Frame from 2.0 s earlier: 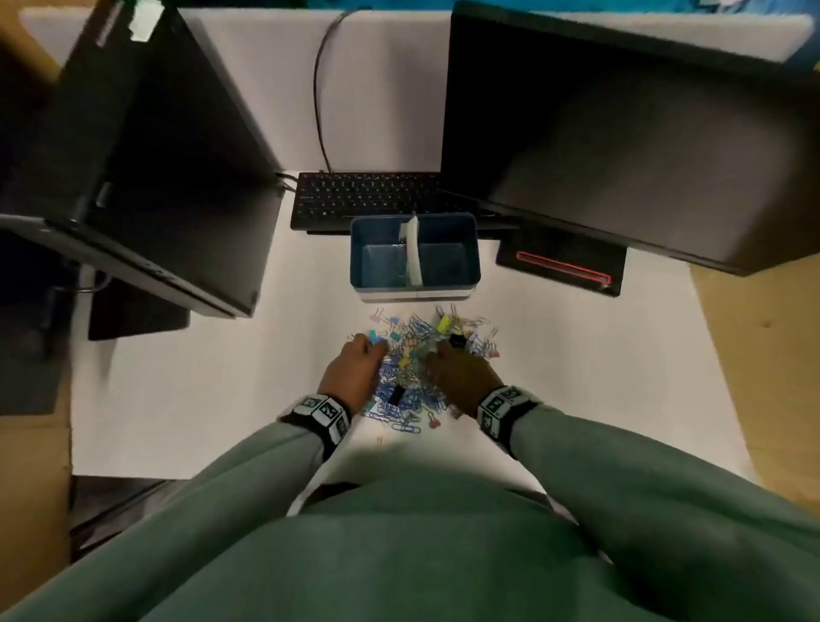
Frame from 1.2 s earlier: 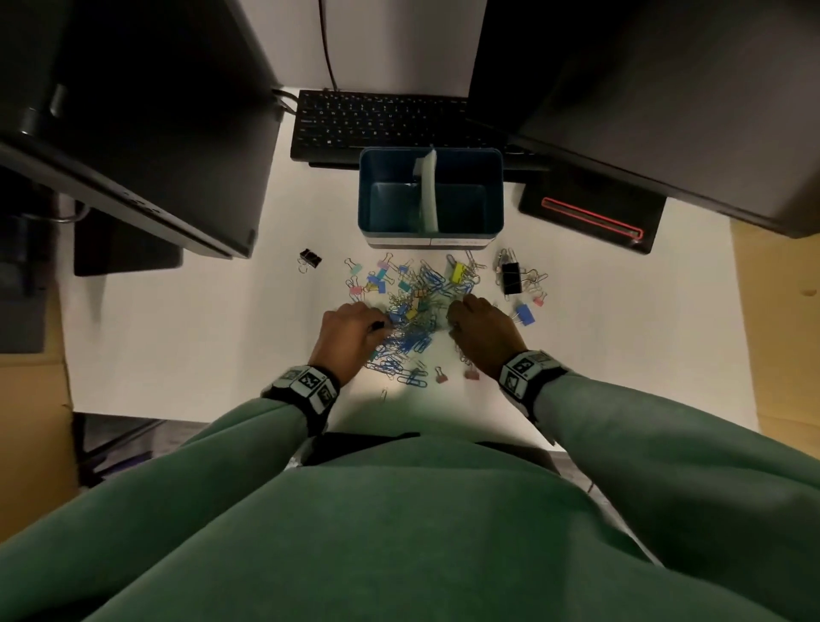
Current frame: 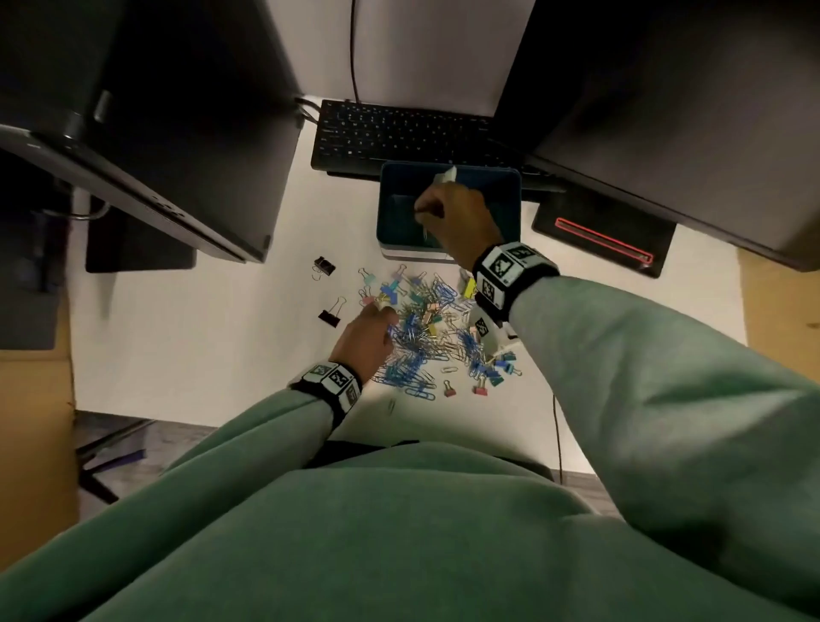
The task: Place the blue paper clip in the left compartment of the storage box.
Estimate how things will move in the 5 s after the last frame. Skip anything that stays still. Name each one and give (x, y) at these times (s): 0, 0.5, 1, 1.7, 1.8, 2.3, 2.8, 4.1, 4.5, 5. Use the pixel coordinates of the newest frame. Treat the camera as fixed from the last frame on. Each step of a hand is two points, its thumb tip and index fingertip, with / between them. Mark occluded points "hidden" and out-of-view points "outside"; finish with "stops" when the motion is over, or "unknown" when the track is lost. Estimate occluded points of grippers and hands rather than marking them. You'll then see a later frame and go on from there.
bunch of blue and silver paper clips: (407, 369) (407, 369) (407, 369) (407, 369) (407, 369) (407, 369) (407, 369) (417, 353) (419, 207) (417, 228)
left hand: (383, 336)/(393, 323) (384, 291)/(391, 274) (386, 227)/(395, 222) (367, 324)/(370, 296) (383, 316)/(385, 285) (356, 307)/(352, 289) (385, 367)/(381, 350) (387, 354)/(392, 345) (393, 252)/(394, 240) (363, 311)/(362, 299)
right hand: (418, 213)/(419, 207) (422, 361)/(412, 340) (448, 333)/(445, 332) (421, 281)/(423, 269) (417, 326)/(420, 302) (470, 310)/(466, 309) (480, 299)/(476, 288) (429, 340)/(428, 341) (431, 217)/(426, 210) (391, 303)/(388, 303)

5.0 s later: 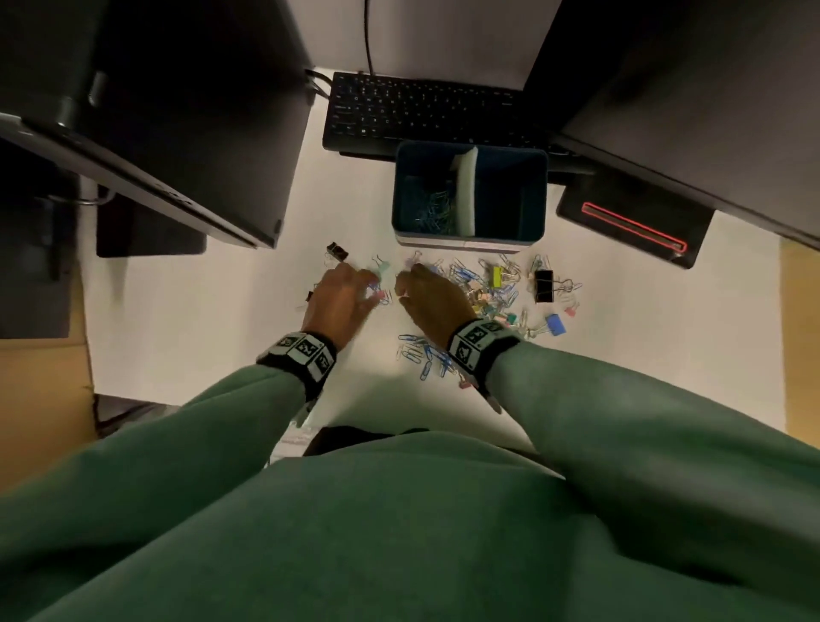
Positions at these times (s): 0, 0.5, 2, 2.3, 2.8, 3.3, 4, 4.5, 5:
left hand: (377, 300)/(375, 288) (349, 289)/(355, 294) (412, 291)/(415, 283) (422, 286)/(422, 273) (409, 292)/(410, 287) (430, 341)/(426, 302) (412, 321)/(410, 321) (438, 212)/(439, 198) (436, 289)/(431, 262)
right hand: (406, 294)/(402, 293) (400, 323)/(382, 303) (488, 314)/(481, 306) (482, 301)/(476, 290) (463, 303)/(460, 290) (486, 300)/(486, 266) (444, 355)/(441, 313) (468, 318)/(465, 313) (430, 194)/(429, 188)

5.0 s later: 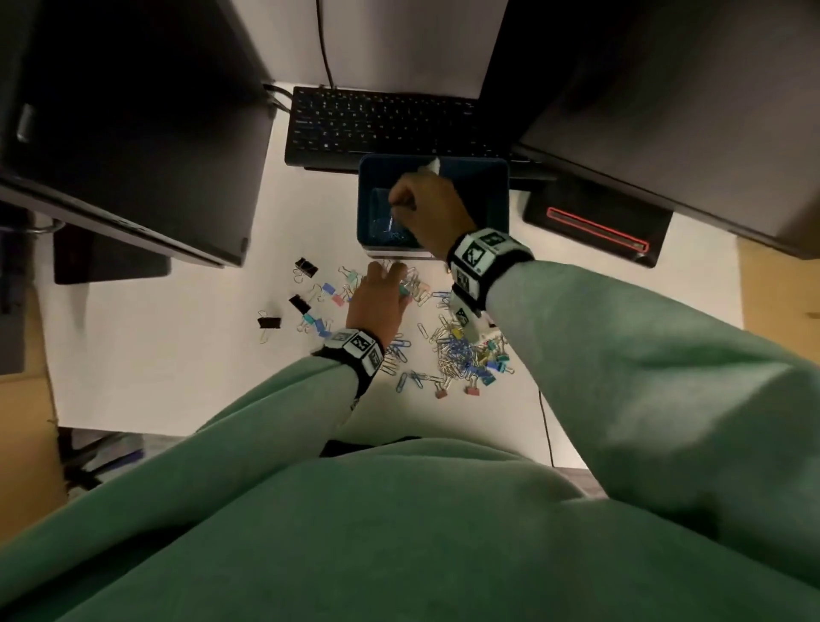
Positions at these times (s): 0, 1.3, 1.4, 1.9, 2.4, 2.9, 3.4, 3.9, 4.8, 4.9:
left hand: (408, 299)/(402, 272) (336, 275)/(348, 280) (342, 278)/(353, 279) (386, 370)/(377, 316) (376, 346)/(379, 345) (390, 228)/(397, 218) (372, 377)/(365, 337) (409, 361)/(412, 343) (377, 223)/(391, 198) (370, 257)/(378, 245)
right hand: (394, 207)/(393, 201) (394, 321)/(391, 287) (393, 325)/(390, 289) (399, 359)/(398, 333) (423, 311)/(424, 308) (428, 235)/(426, 230) (492, 337)/(486, 330) (447, 343)/(442, 335) (406, 225)/(405, 214) (421, 256)/(418, 244)

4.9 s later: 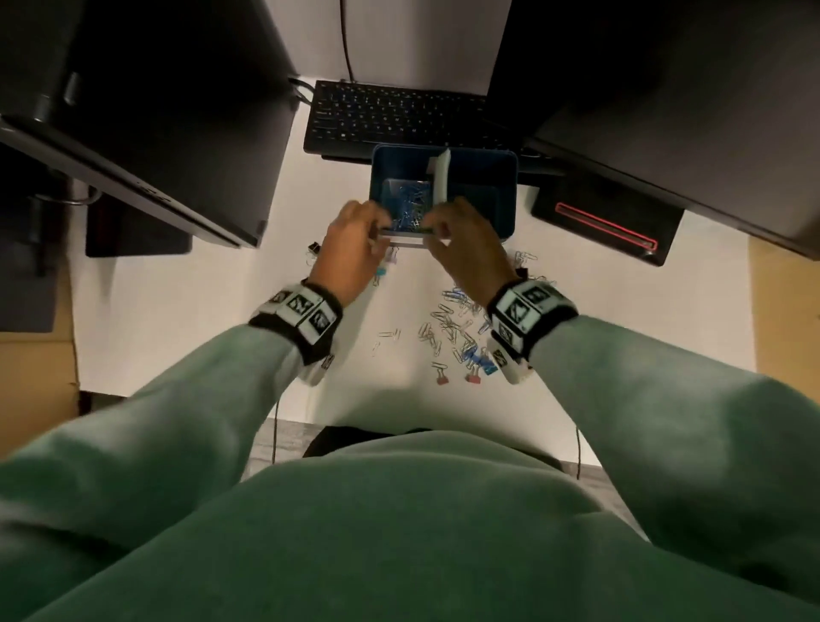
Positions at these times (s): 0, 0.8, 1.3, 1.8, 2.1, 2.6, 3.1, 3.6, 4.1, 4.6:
left hand: (378, 239)/(386, 228) (427, 329)/(430, 316) (420, 326)/(422, 323) (433, 227)/(435, 217) (440, 351)/(443, 308) (426, 318)/(430, 316) (392, 212)/(399, 199) (405, 344)/(401, 340) (429, 348)/(434, 331) (411, 328)/(418, 330)
right hand: (427, 240)/(424, 228) (463, 313)/(462, 312) (410, 208)/(407, 193) (487, 312)/(487, 293) (476, 338)/(469, 314) (491, 313)/(488, 317) (429, 205)/(427, 210) (450, 367)/(453, 333) (456, 343)/(453, 343) (412, 209)/(415, 206)

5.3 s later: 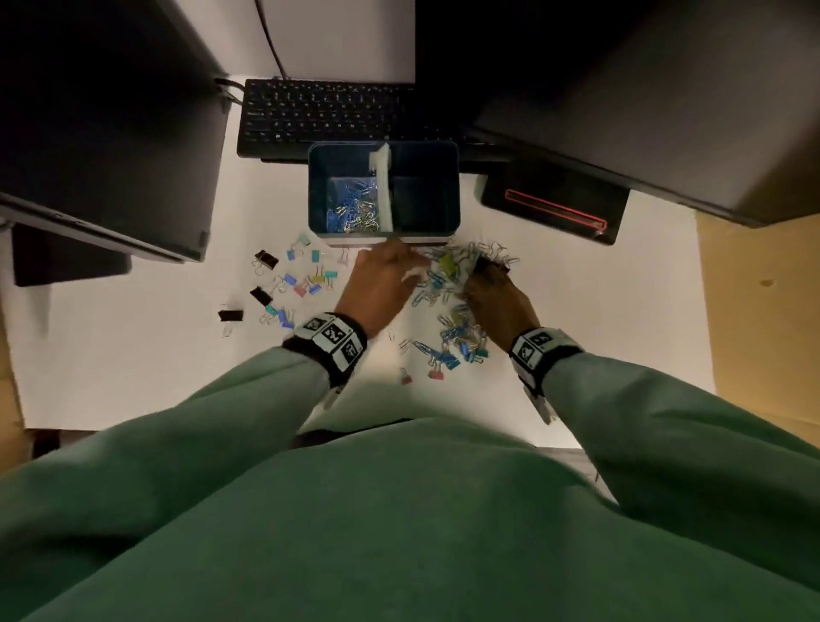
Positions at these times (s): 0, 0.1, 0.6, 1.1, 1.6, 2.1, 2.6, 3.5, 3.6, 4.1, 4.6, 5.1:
yellow binder clip: (447, 264) (447, 264) (447, 264) (447, 264) (446, 293) (472, 266) (455, 249) stops
left hand: (412, 276)/(425, 262) (415, 304)/(431, 284) (410, 298)/(408, 280) (419, 301)/(434, 269) (400, 306)/(421, 271) (401, 311)/(427, 277) (398, 339)/(391, 287) (354, 308)/(359, 291) (345, 266)/(349, 246) (360, 341)/(362, 288) (370, 327)/(374, 317) (344, 255)/(345, 252)
right hand: (475, 295)/(471, 288) (481, 293)/(475, 278) (454, 293)/(445, 280) (494, 289)/(481, 269) (451, 286)/(453, 274) (475, 274)/(473, 259) (417, 344)/(410, 305) (344, 201)/(349, 190) (356, 212)/(358, 191) (412, 352)/(409, 321) (392, 333)/(393, 332) (379, 233)/(377, 232)

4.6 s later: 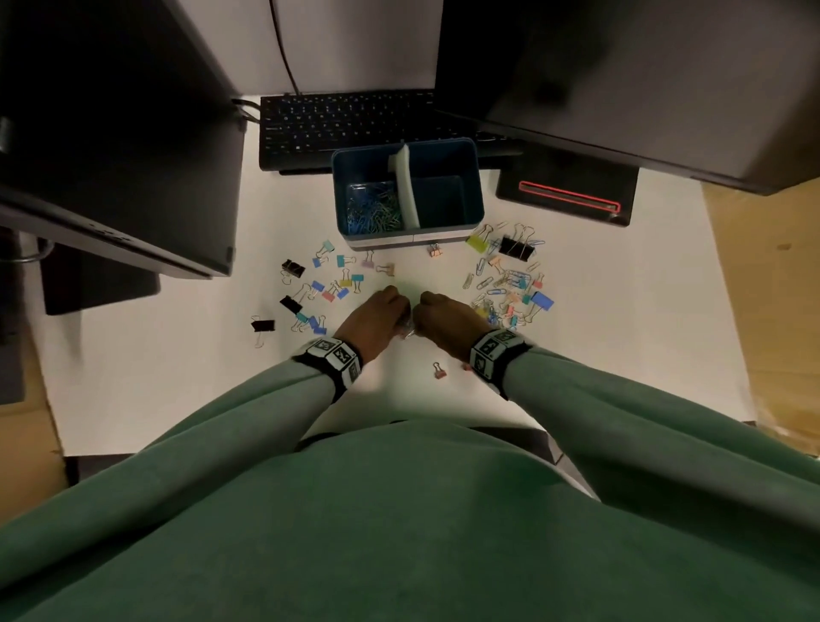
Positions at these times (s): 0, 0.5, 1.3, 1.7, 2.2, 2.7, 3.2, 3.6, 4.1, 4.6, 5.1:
left hand: (401, 325)/(403, 315) (378, 253)/(377, 251) (396, 331)/(398, 312) (391, 324)/(394, 319) (356, 201)/(368, 198) (414, 332)/(377, 302) (375, 330)/(375, 312) (353, 318)/(361, 310) (400, 311)/(395, 304) (396, 322)/(412, 304) (404, 324)/(403, 312)
right hand: (423, 329)/(423, 328) (412, 228)/(409, 227) (435, 325)/(433, 323) (434, 323)/(434, 314) (408, 207)/(408, 214) (433, 314)/(406, 291) (426, 304)/(413, 296) (466, 287)/(454, 289) (436, 310)/(436, 303) (446, 306)/(438, 315) (389, 181)/(373, 178)

